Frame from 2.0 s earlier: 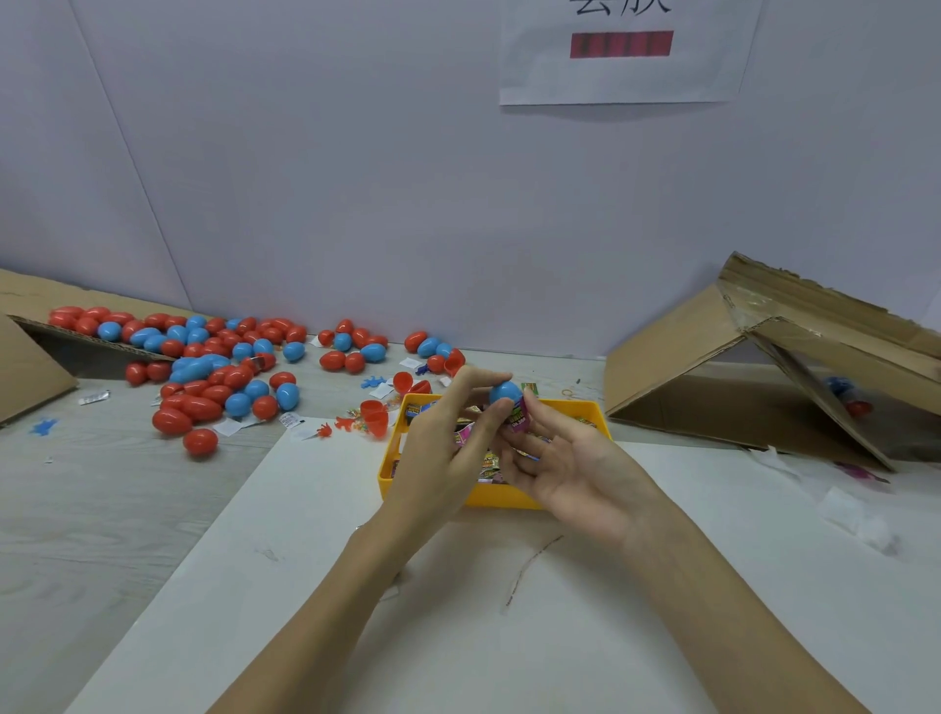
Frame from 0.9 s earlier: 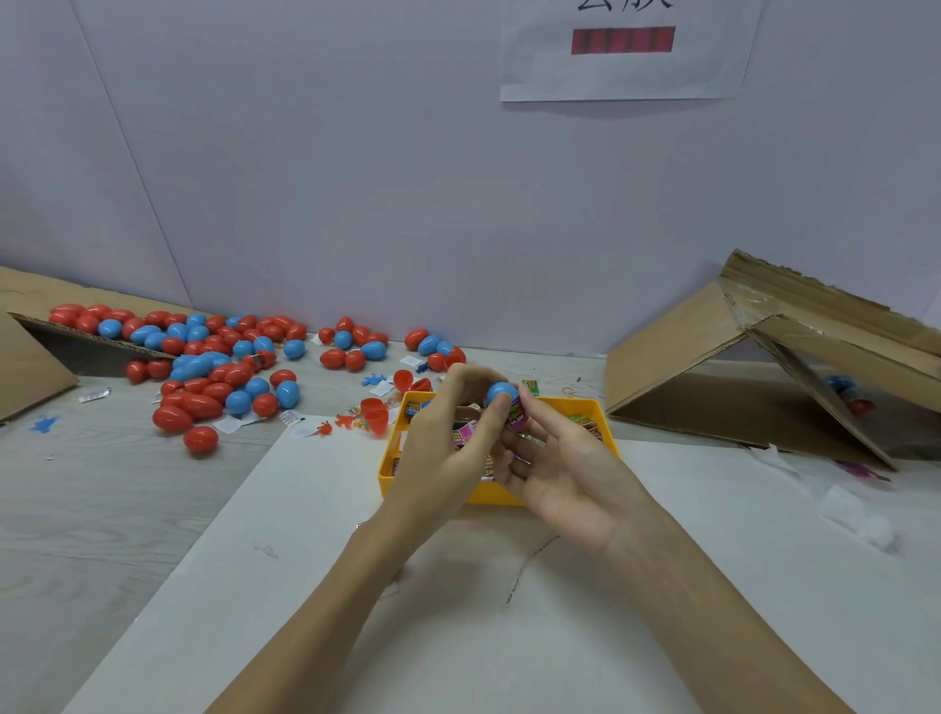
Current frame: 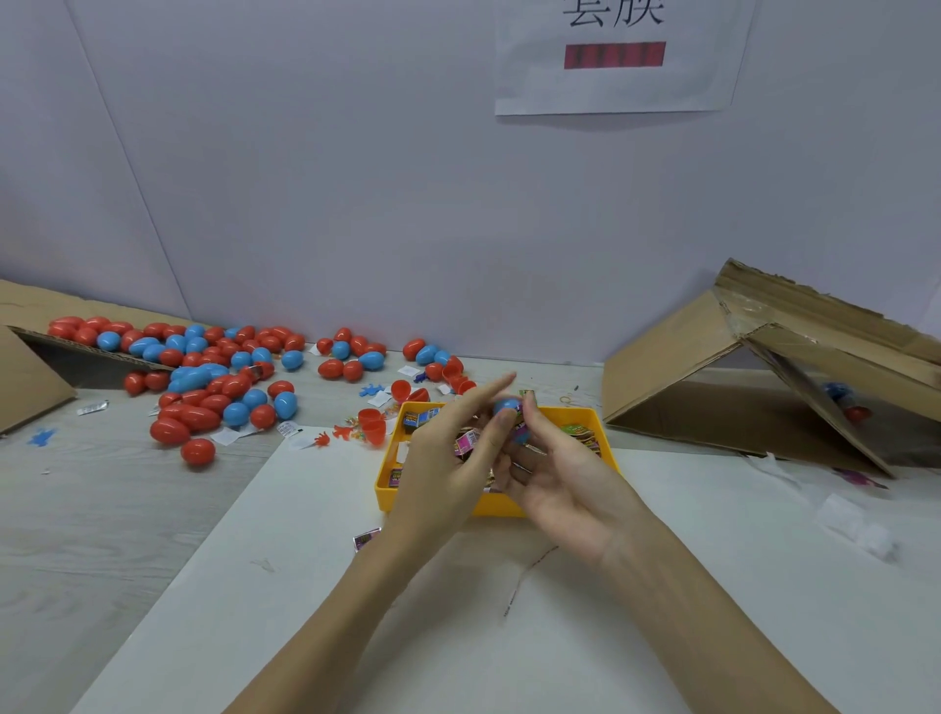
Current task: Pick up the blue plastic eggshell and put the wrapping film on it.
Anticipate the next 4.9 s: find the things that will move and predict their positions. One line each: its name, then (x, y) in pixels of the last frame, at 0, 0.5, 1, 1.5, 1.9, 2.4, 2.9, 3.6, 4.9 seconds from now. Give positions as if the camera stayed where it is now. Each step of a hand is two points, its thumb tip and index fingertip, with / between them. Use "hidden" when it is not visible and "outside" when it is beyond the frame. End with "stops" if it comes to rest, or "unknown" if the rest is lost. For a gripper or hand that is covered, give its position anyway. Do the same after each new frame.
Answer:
blue plastic egg: (507, 412) (487, 421) (496, 419) (501, 417) (505, 419) (577, 359) outside hidden hidden
pink printed wrapping film: (515, 424) (498, 425) (495, 425) (509, 417) (514, 418) (576, 365) outside hidden hidden
blue plastic egg: (441, 358) (441, 358) (441, 358) (441, 358) (441, 358) (441, 358) (441, 358) hidden (506, 424)
left hand: (511, 414)/(511, 377) (499, 426)/(511, 395) (497, 426)/(509, 377) (498, 428)/(504, 385) (507, 434)/(500, 403) (486, 413)/(483, 374) (466, 423)/(469, 421) (452, 342)/(455, 335) (510, 433)/(499, 395)
right hand: (519, 394)/(484, 408) (502, 413)/(498, 395) (510, 401)/(498, 406) (520, 408)/(506, 410) (528, 403)/(511, 413) (588, 361)/(558, 361) (612, 365)/(584, 358) (549, 413)/(525, 423) (519, 433)/(512, 424)

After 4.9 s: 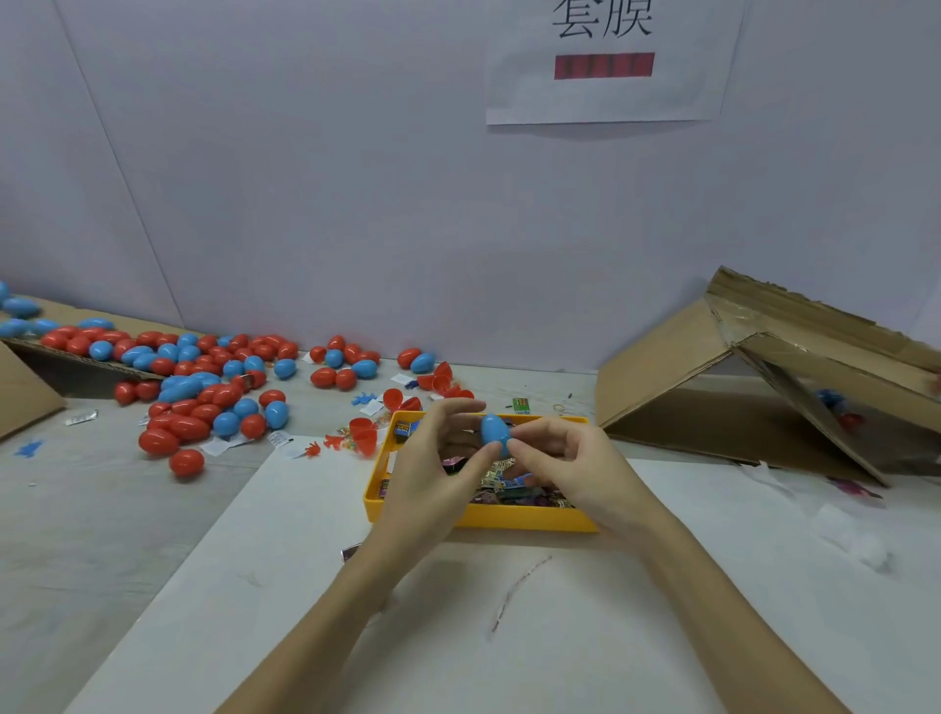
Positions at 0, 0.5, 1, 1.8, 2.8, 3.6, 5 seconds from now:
blue plastic egg: (496, 434) (497, 445) (499, 440) (469, 430) (472, 457) (471, 453) (480, 441)
left hand: (499, 444)/(489, 405) (484, 435)/(491, 419) (493, 432)/(493, 416) (454, 419)/(464, 415) (530, 464)/(513, 456) (507, 451)/(502, 449) (482, 443)/(478, 414)
right hand: (509, 443)/(502, 434) (513, 439)/(502, 429) (514, 433)/(507, 431) (506, 477)/(506, 465) (518, 427)/(509, 433) (516, 432)/(510, 436) (522, 432)/(510, 441)

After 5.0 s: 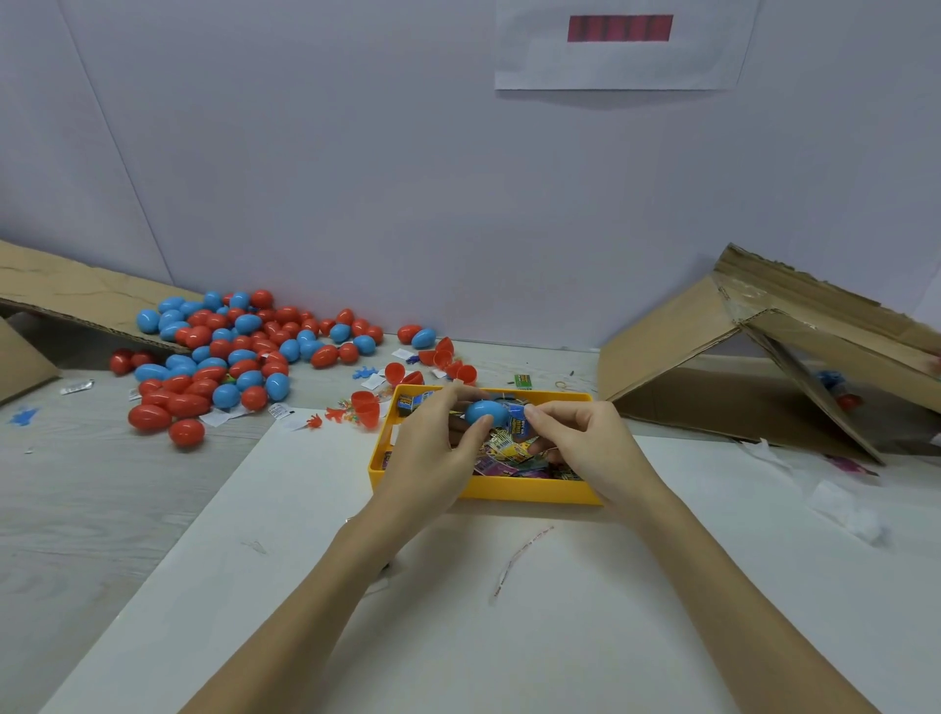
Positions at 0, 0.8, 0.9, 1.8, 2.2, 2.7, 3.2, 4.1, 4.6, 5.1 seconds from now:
blue plastic egg: (487, 414) (493, 413) (492, 413) (496, 413) (496, 414) (501, 403) (510, 396) (497, 409) (498, 412) (499, 394)
blue printed wrapping film: (523, 423) (510, 401) (510, 401) (509, 400) (509, 405) (517, 409) (523, 410) (497, 401) (493, 402) (488, 395)
left hand: (488, 415)/(484, 386) (495, 415)/(489, 388) (494, 414)/(489, 387) (494, 415)/(493, 384) (498, 419)/(494, 386) (508, 423)/(500, 371) (508, 414)/(514, 361) (476, 387)/(499, 374) (500, 426)/(499, 365) (501, 413)/(492, 354)
right hand: (528, 405)/(515, 414) (515, 414)/(514, 395) (516, 414)/(516, 392) (522, 409)/(517, 390) (517, 411)/(511, 396) (522, 396)/(508, 398) (529, 390)/(508, 393) (501, 386)/(467, 397) (503, 395)/(483, 405) (514, 375)/(480, 384)

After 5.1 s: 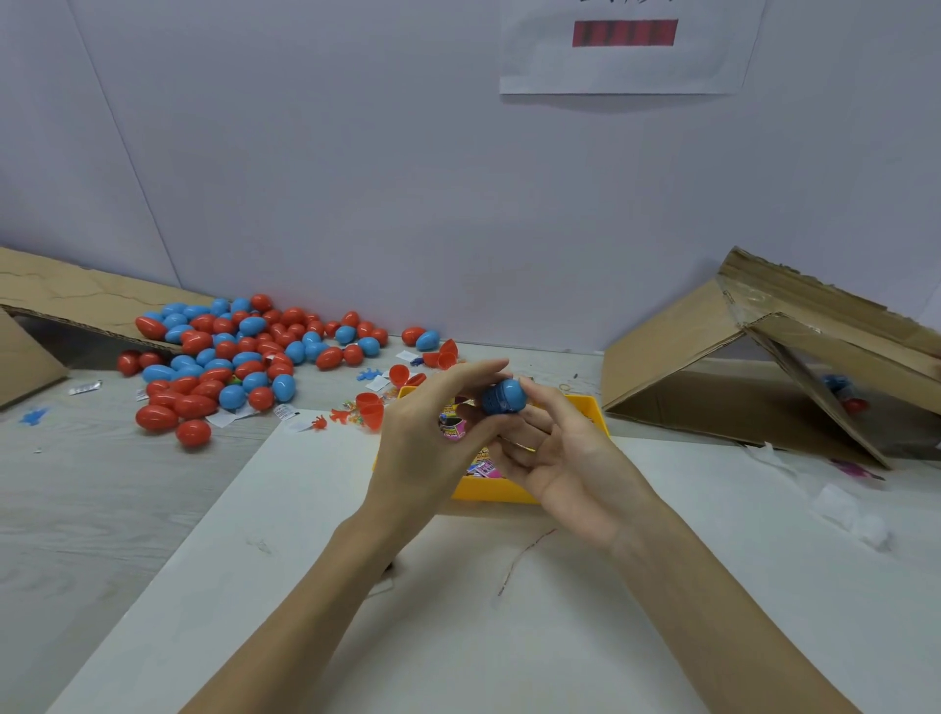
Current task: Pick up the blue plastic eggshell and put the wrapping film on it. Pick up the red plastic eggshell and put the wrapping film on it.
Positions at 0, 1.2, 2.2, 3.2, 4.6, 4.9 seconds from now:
blue plastic egg: (503, 396) (532, 393) hidden hidden hidden hidden
blue printed wrapping film: (493, 397) (529, 384) hidden hidden hidden hidden
red plastic egg: (329, 358) (329, 358) hidden (523, 408) (525, 405) (511, 408)
left hand: (505, 415)/(496, 357) (476, 403)/(478, 362) (358, 343)/(357, 332) (526, 431)/(527, 383) (527, 410)/(516, 374) (499, 395)/(513, 384)
right hand: (518, 378)/(484, 386) (542, 387)/(520, 400) (547, 395)/(525, 414) (531, 388)/(518, 396) (539, 386)/(526, 408) (527, 397)/(519, 396)

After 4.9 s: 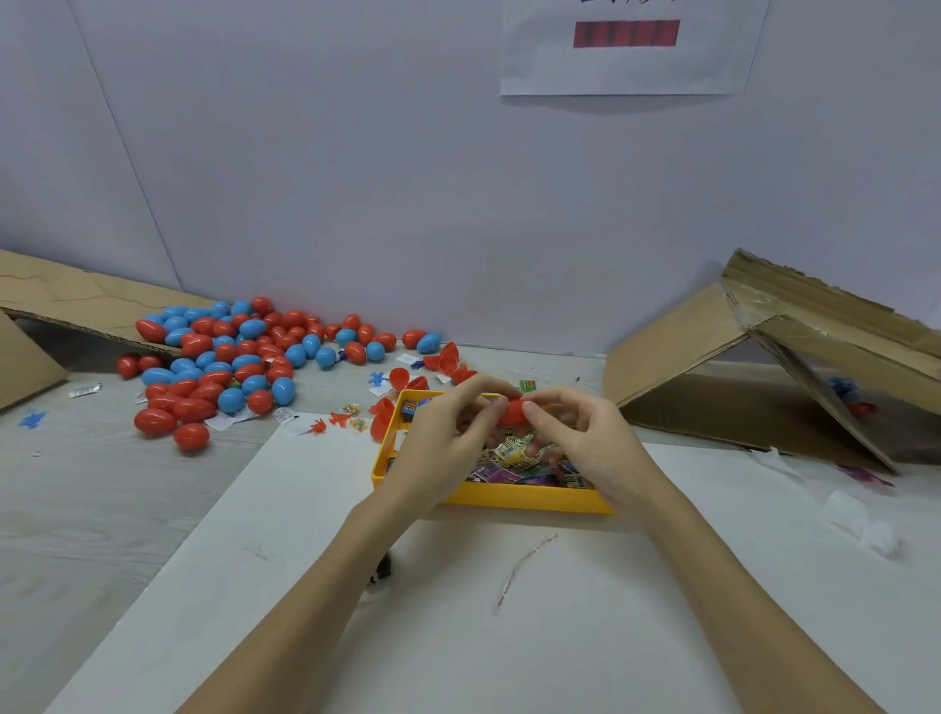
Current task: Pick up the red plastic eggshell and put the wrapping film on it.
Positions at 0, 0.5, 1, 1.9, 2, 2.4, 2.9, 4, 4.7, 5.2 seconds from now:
red plastic egg: (512, 412) (478, 389) (476, 396) (482, 423) (481, 423) (476, 420) (497, 408) (503, 412) (507, 403) (513, 395)
pink printed wrapping film: hidden hidden (516, 432) (521, 425) (520, 425) (514, 419) (528, 416) (517, 403) (525, 406) (528, 403)
left hand: (500, 399)/(514, 388) (484, 386)/(477, 370) (478, 389)/(477, 368) (517, 417)/(511, 422) (513, 419)/(508, 423) (509, 409)/(506, 416) (504, 410)/(505, 371) (513, 413)/(512, 382) (514, 419)/(511, 362) (522, 413)/(514, 372)
right hand: (528, 401)/(520, 399) (478, 468)/(492, 453) (517, 421)/(517, 428) (525, 406)/(518, 412) (527, 403)/(518, 412) (520, 414)/(514, 415) (538, 397)/(529, 409) (527, 408)/(521, 396) (530, 403)/(524, 398) (537, 395)/(521, 394)

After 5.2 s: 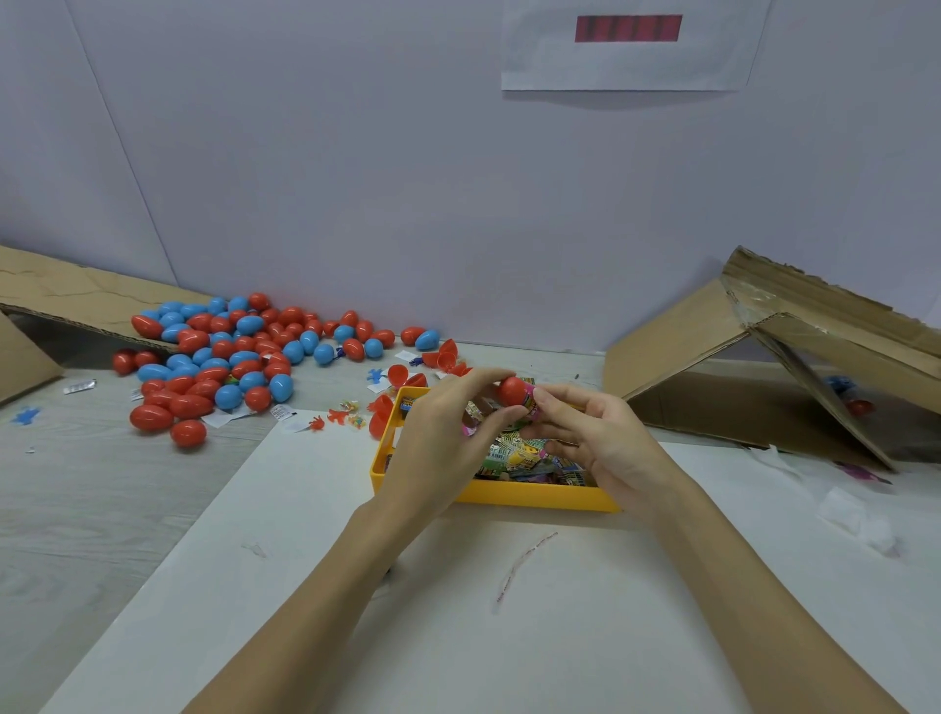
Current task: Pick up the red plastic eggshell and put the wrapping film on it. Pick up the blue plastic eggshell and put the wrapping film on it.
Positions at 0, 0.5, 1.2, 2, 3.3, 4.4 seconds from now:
left hand: (522, 410)/(514, 369) (516, 411)/(509, 390) (527, 417)/(515, 394) (516, 410)/(511, 390) (502, 417)/(507, 390) (469, 365)/(471, 365)
right hand: (538, 392)/(521, 391) (532, 399)/(513, 405) (533, 397)/(514, 404) (536, 389)/(517, 395) (517, 414)/(516, 409) (541, 413)/(528, 414)

